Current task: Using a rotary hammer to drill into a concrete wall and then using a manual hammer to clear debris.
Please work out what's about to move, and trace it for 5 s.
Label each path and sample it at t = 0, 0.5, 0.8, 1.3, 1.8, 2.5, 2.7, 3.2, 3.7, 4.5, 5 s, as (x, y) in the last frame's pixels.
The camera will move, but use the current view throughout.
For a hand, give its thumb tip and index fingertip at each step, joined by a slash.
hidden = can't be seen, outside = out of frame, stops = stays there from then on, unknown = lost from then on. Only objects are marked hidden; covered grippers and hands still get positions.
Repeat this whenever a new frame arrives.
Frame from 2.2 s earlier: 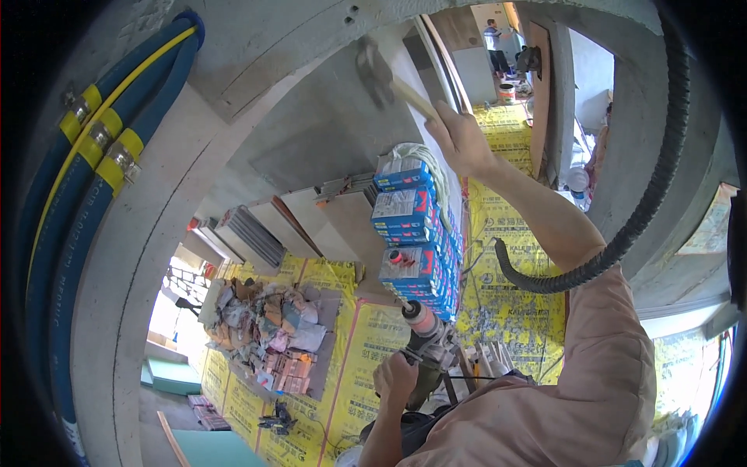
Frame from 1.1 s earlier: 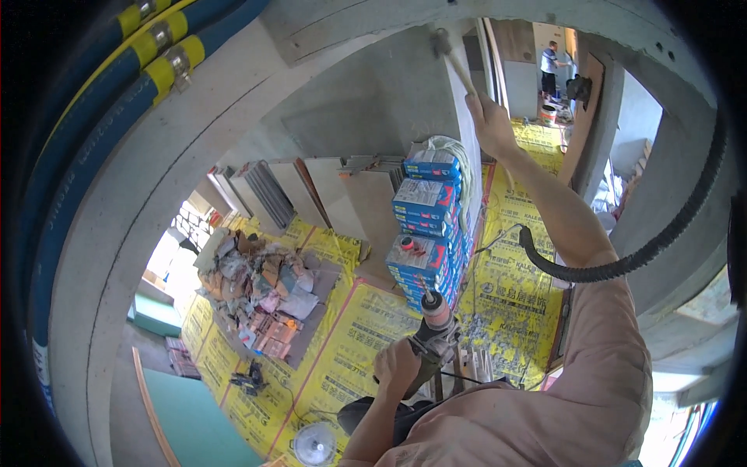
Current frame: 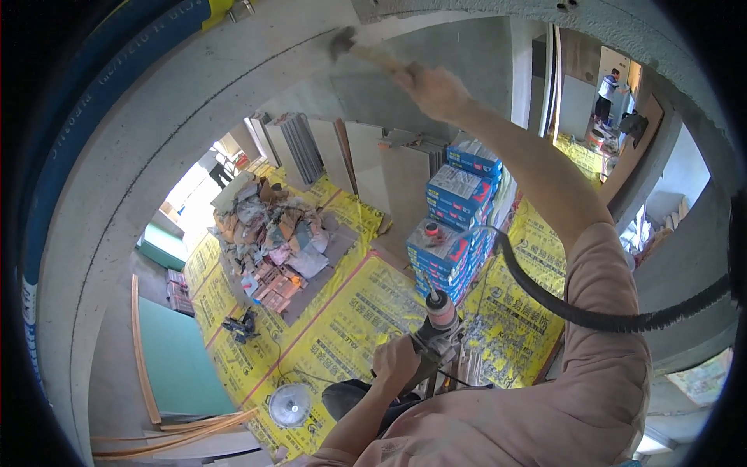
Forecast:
claw hammer with wooden handle: (391, 65) (352, 88) (364, 69) (401, 70) (455, 66) (434, 53) (390, 79) (407, 103) (422, 107) (407, 95) (405, 108)
rotary hammer drill: (440, 335) (437, 338) (439, 337) (444, 340) (454, 342) (446, 339) (444, 337) (438, 335) stops
left hand: (421, 349)/(407, 346) (417, 352)/(406, 348) (417, 352)/(408, 348) (421, 354)/(413, 349) (424, 351)/(422, 349) (420, 349)/(415, 346) (421, 349)/(413, 345) (414, 350)/(409, 346) (414, 347)/(408, 343) (414, 348)/(403, 345) (413, 348)/(400, 346)
right hand: (403, 71)/(418, 70) (361, 87)/(383, 82) (370, 74)/(391, 77) (405, 88)/(412, 80) (449, 69)/(463, 81) (430, 75)/(440, 71) (406, 88)/(417, 84) (421, 106)/(433, 98) (438, 111)/(448, 94) (430, 98)/(446, 99) (418, 97)/(432, 91)

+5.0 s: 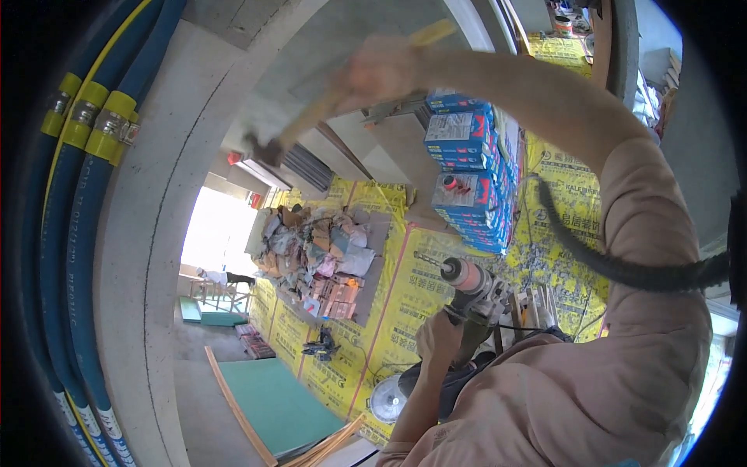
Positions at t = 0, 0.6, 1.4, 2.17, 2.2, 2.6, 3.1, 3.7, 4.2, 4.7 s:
claw hammer with wooden handle: (333, 99) (409, 26) (330, 55) (359, 55) (362, 53) (365, 38) (350, 55) (351, 71) (384, 58) (392, 60)
right hand: (336, 83)/(352, 67) (366, 30)/(376, 25) (328, 66)/(343, 63) (364, 61)/(377, 60) (363, 59)/(375, 61) (372, 16)/(359, 25) (357, 34)/(351, 44) (332, 50)/(335, 73) (355, 40)/(350, 63) (362, 38)/(360, 65)

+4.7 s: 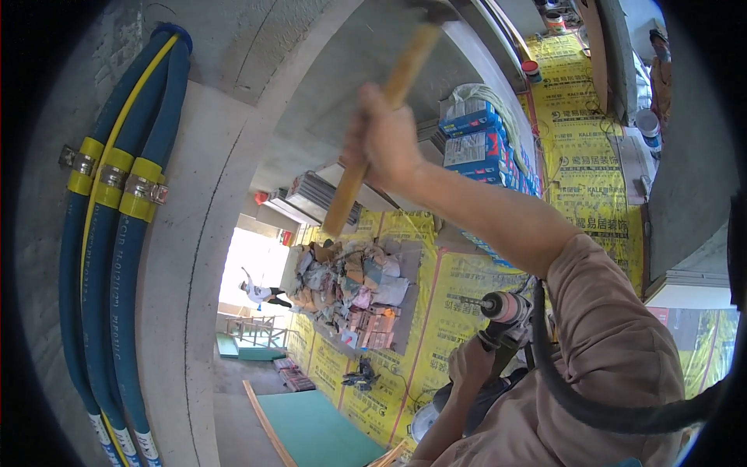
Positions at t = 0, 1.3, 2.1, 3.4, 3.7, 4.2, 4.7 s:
claw hammer with wooden handle: (385, 107) (378, 102) (361, 105) (367, 102) (330, 138) (346, 123) (372, 88)
rotary hammer drill: (517, 318) (513, 319) (505, 323) (503, 323) (503, 320) (503, 322) (510, 320)
right hand: (353, 91)/(357, 117) (344, 80)/(353, 98) (329, 96)/(337, 112) (330, 92)/(335, 109) (302, 131)/(315, 141) (314, 108)/(319, 122) (350, 51)/(354, 65)

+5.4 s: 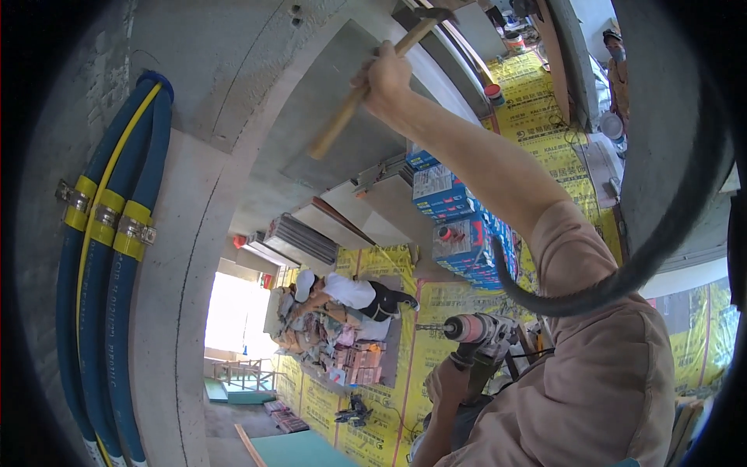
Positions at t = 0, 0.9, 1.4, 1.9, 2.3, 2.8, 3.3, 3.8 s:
claw hammer with wooden handle: (376, 72) (399, 63) (431, 33) (419, 49) (430, 48) (454, 48) (461, 55) (491, 58)
right hand: (380, 44)/(369, 53) (394, 42)/(386, 51) (423, 18)/(419, 19) (414, 28)/(406, 38) (406, 17)/(399, 35) (452, 15)/(440, 24) (460, 15)/(449, 29) (496, 16)/(490, 30)

